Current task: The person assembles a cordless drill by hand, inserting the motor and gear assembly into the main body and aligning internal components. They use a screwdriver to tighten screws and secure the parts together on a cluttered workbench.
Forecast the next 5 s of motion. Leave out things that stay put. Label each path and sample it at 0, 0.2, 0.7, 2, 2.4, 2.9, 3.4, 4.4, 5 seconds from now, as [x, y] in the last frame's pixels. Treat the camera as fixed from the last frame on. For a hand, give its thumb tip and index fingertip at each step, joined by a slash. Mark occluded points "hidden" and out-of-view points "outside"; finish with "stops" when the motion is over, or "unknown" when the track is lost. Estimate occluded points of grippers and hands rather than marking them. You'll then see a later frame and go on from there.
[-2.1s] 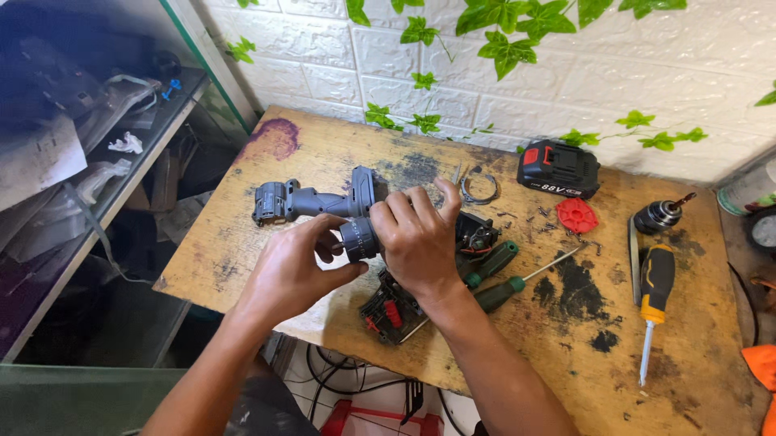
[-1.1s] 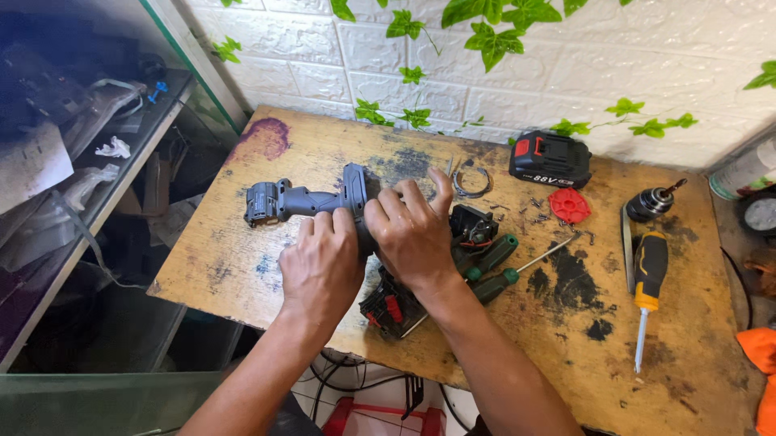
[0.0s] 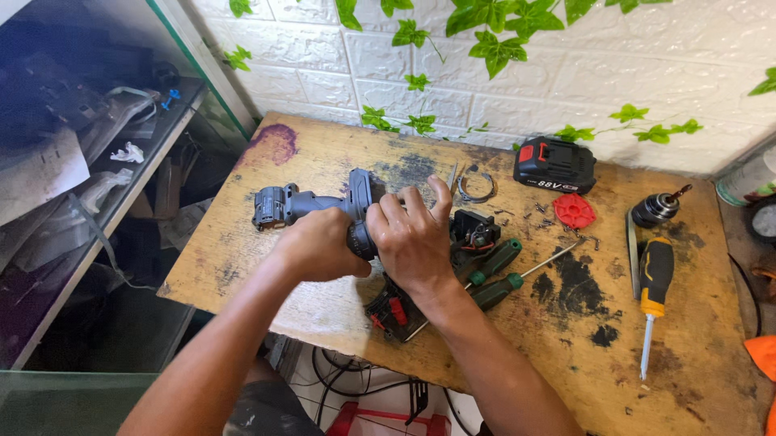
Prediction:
drill motor and gearbox assembly: [373, 239] [379, 240] [377, 234] [378, 236] [377, 239] [381, 238] [377, 239] [374, 252] [369, 255]
left hand: [366, 270]/[347, 248] [352, 258]/[347, 248] [378, 265]/[351, 239] [361, 256]/[358, 227] [377, 258]/[361, 247] [383, 241]/[362, 241] [378, 247]/[357, 241] [377, 273]/[377, 239] [380, 278]/[380, 243]
right hand: [383, 207]/[383, 222] [386, 210]/[386, 223] [384, 206]/[386, 224] [394, 217]/[393, 224] [388, 214]/[389, 225] [393, 216]/[390, 225] [385, 214]/[388, 225] [370, 268]/[363, 236] [363, 269]/[354, 235]

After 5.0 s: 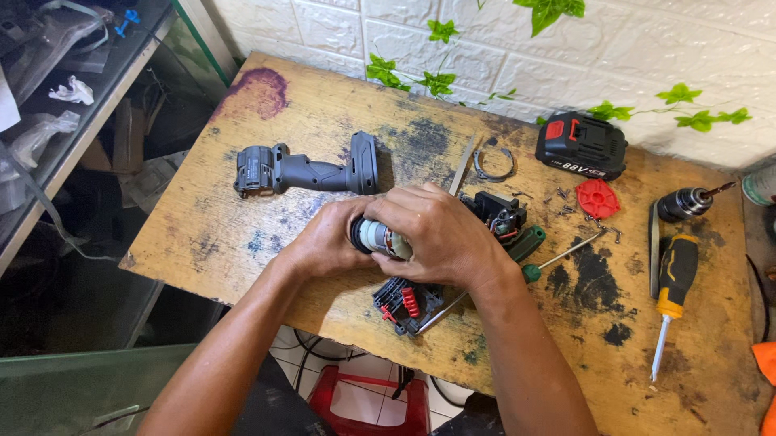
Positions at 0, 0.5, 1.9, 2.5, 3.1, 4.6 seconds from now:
drill motor and gearbox assembly: [377, 237] [383, 231] [379, 219] [375, 229] [375, 232] [392, 220]
left hand: [387, 263]/[388, 223] [375, 244]/[377, 208] [367, 228]/[366, 213] [382, 249]/[377, 211] [382, 253]/[377, 215] [402, 247]/[399, 218]
right hand: [372, 255]/[363, 214] [374, 244]/[380, 214] [388, 197]/[391, 204] [388, 245]/[391, 211] [389, 245]/[390, 216] [576, 273]/[567, 268]

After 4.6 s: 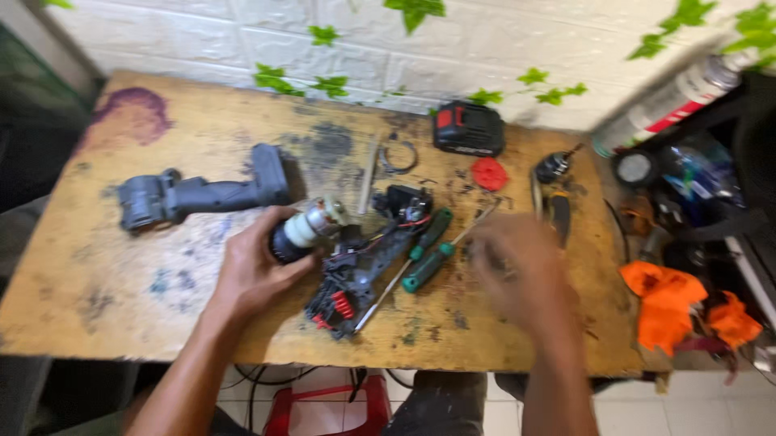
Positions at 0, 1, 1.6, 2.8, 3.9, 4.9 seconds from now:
screwdriver with thick green and black handle: [445, 249] [532, 224] [405, 184] [381, 204] [425, 213] [453, 252]
left hand: [319, 253]/[312, 225] [310, 262]/[297, 228] [308, 258]/[295, 226] [312, 257]/[297, 223] [320, 253]/[300, 224] [317, 251]/[286, 209]
right hand: [476, 243]/[468, 241] [525, 232]/[574, 232] [415, 164]/[414, 148] [393, 174]/[372, 190] [468, 208]/[436, 198] [421, 297]/[408, 267]

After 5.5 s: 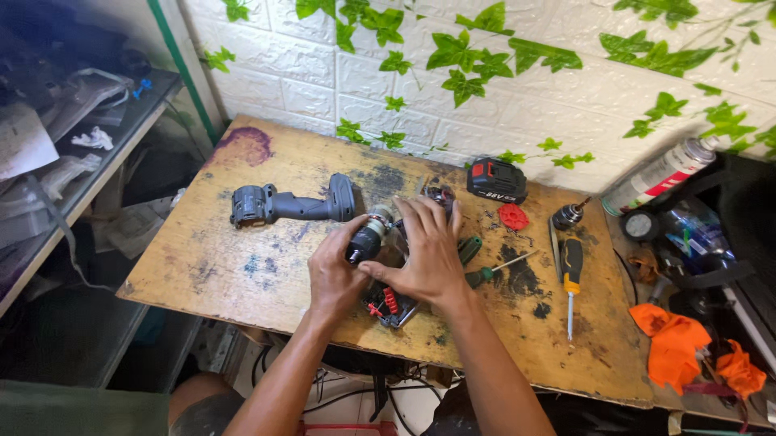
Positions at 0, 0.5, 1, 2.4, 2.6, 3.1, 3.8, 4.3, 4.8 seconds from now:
drill motor and gearbox assembly: [370, 237] [383, 237] [396, 229] [378, 242] [380, 241] [377, 242] [378, 239] [381, 238] [373, 233]
left hand: [378, 255]/[368, 215] [383, 263]/[379, 212] [378, 246]/[380, 210] [341, 217]/[360, 210] [346, 214]/[379, 197] [372, 224]/[383, 200] [364, 234]/[375, 197] [369, 232]/[380, 196] [366, 229]/[372, 192]
right hand: [361, 272]/[395, 200] [379, 259]/[394, 206] [406, 234]/[398, 196] [370, 278]/[397, 209] [371, 278]/[396, 208] [368, 275]/[383, 236] [374, 271]/[384, 241] [376, 269]/[385, 244] [400, 263]/[412, 237]

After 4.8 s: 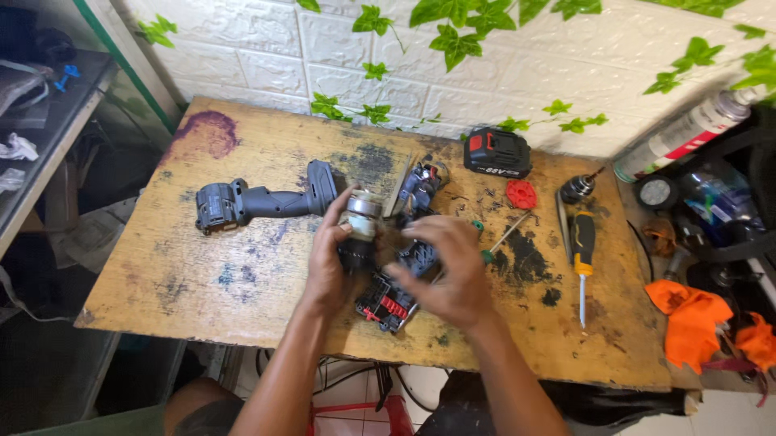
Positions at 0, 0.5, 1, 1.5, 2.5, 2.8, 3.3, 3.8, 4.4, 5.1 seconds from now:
drill motor and gearbox assembly: [360, 230] [350, 220] [347, 224] [354, 225] [377, 240] [385, 226] [383, 225] [375, 222] [378, 225] [348, 214]
left hand: [351, 229]/[355, 182] [331, 216]/[330, 185] [323, 209]/[334, 179] [342, 220]/[340, 171] [370, 254]/[360, 182] [393, 253]/[363, 199] [392, 252]/[367, 204] [363, 224]/[347, 206] [341, 218]/[352, 208] [304, 212]/[321, 201]
right hand: [393, 267]/[405, 236] [518, 286]/[525, 283] [430, 252]/[434, 244] [388, 210]/[361, 168] [387, 255]/[361, 228] [394, 228]/[389, 208] [389, 228]/[389, 208] [384, 227]/[372, 200] [379, 240]/[373, 205] [479, 175]/[465, 154]

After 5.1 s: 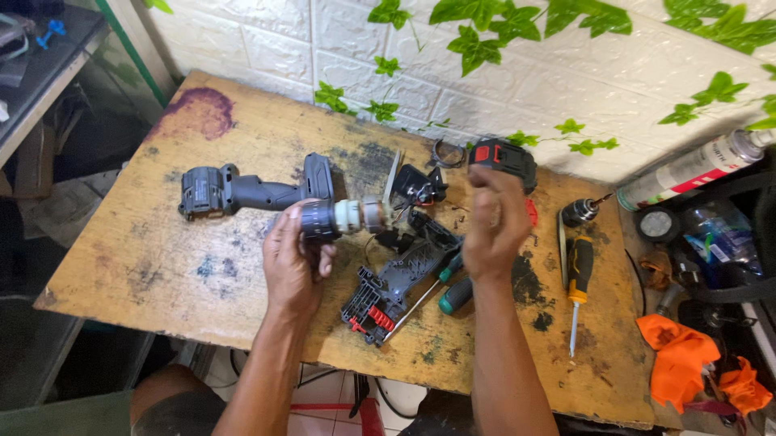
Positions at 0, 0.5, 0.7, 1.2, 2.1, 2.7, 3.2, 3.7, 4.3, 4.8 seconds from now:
drill motor and gearbox assembly: [342, 218] [346, 233] [348, 235] [360, 229] [357, 231] [360, 235] [358, 234] [358, 236] stops
left hand: [295, 211]/[314, 200] [303, 220]/[320, 211] [306, 221]/[322, 210] [322, 243]/[316, 202] [349, 255]/[329, 192] [345, 245]/[329, 209] [343, 247]/[331, 206] [326, 232]/[329, 213] [331, 238]/[332, 208] [343, 264]/[336, 213]
right hand: [488, 195]/[474, 169] [353, 256]/[351, 212] [349, 255]/[348, 215] [355, 252]/[364, 209] [353, 252]/[358, 212] [352, 263]/[361, 220] [352, 258]/[362, 219] [349, 258]/[357, 218] [351, 258]/[356, 218] [350, 265]/[360, 225]

